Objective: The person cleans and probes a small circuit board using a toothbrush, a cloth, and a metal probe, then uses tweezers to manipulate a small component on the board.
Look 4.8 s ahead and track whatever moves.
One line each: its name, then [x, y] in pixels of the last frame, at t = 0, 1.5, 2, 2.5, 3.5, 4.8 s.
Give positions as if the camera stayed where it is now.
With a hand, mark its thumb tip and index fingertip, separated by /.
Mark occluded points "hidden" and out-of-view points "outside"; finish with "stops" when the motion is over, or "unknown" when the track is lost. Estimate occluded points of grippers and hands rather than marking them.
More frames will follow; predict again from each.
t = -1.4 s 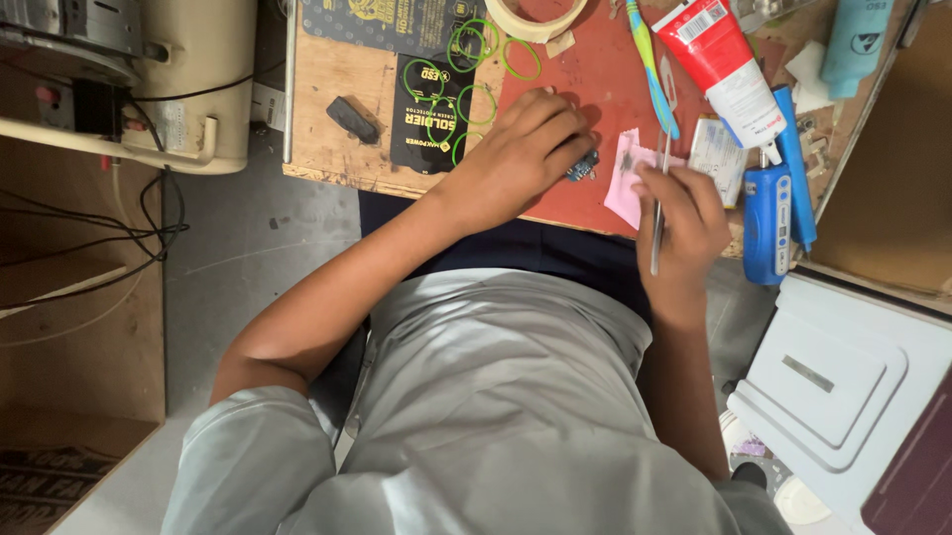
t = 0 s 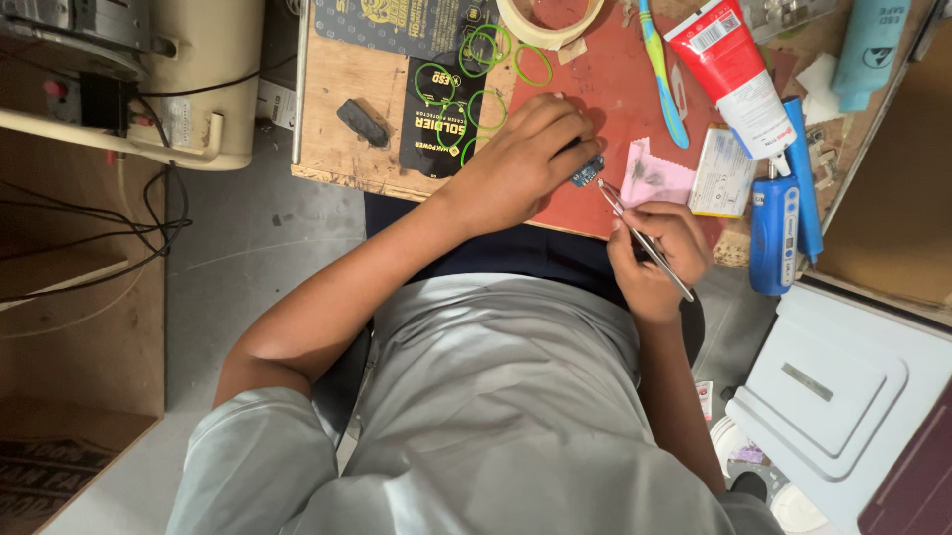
metal tweezers: [647, 244] [654, 240] [626, 250] [620, 244] [660, 215] [666, 207]
right hand: [619, 220]/[631, 218] [623, 220]/[632, 218] [604, 220]/[620, 223] [598, 210]/[613, 213] [627, 198]/[641, 198] [630, 201]/[646, 195]

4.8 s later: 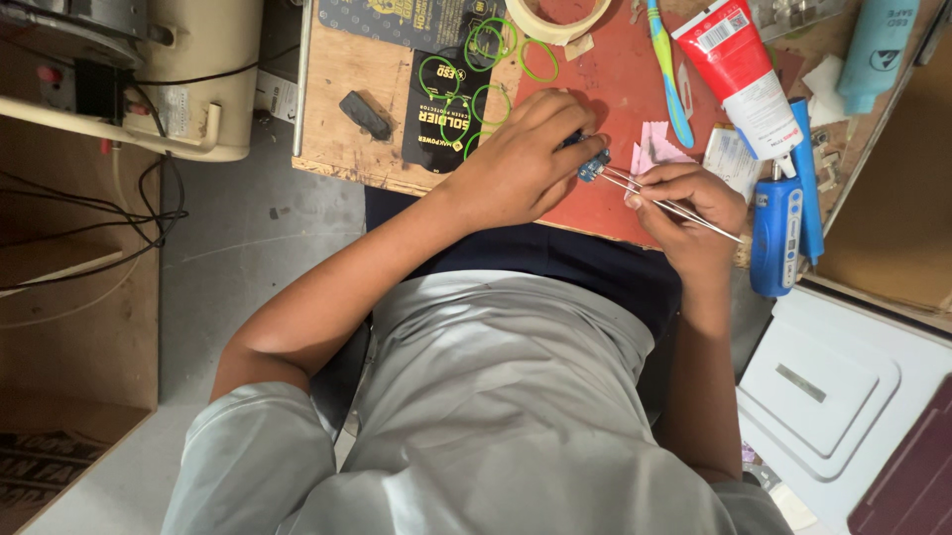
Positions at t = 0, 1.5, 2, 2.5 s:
metal tweezers: [669, 205] [715, 225] [710, 195] [723, 213]
right hand: [633, 199]/[649, 193] [714, 232]/[727, 222] [730, 207]/[723, 211] [748, 233]/[745, 234]

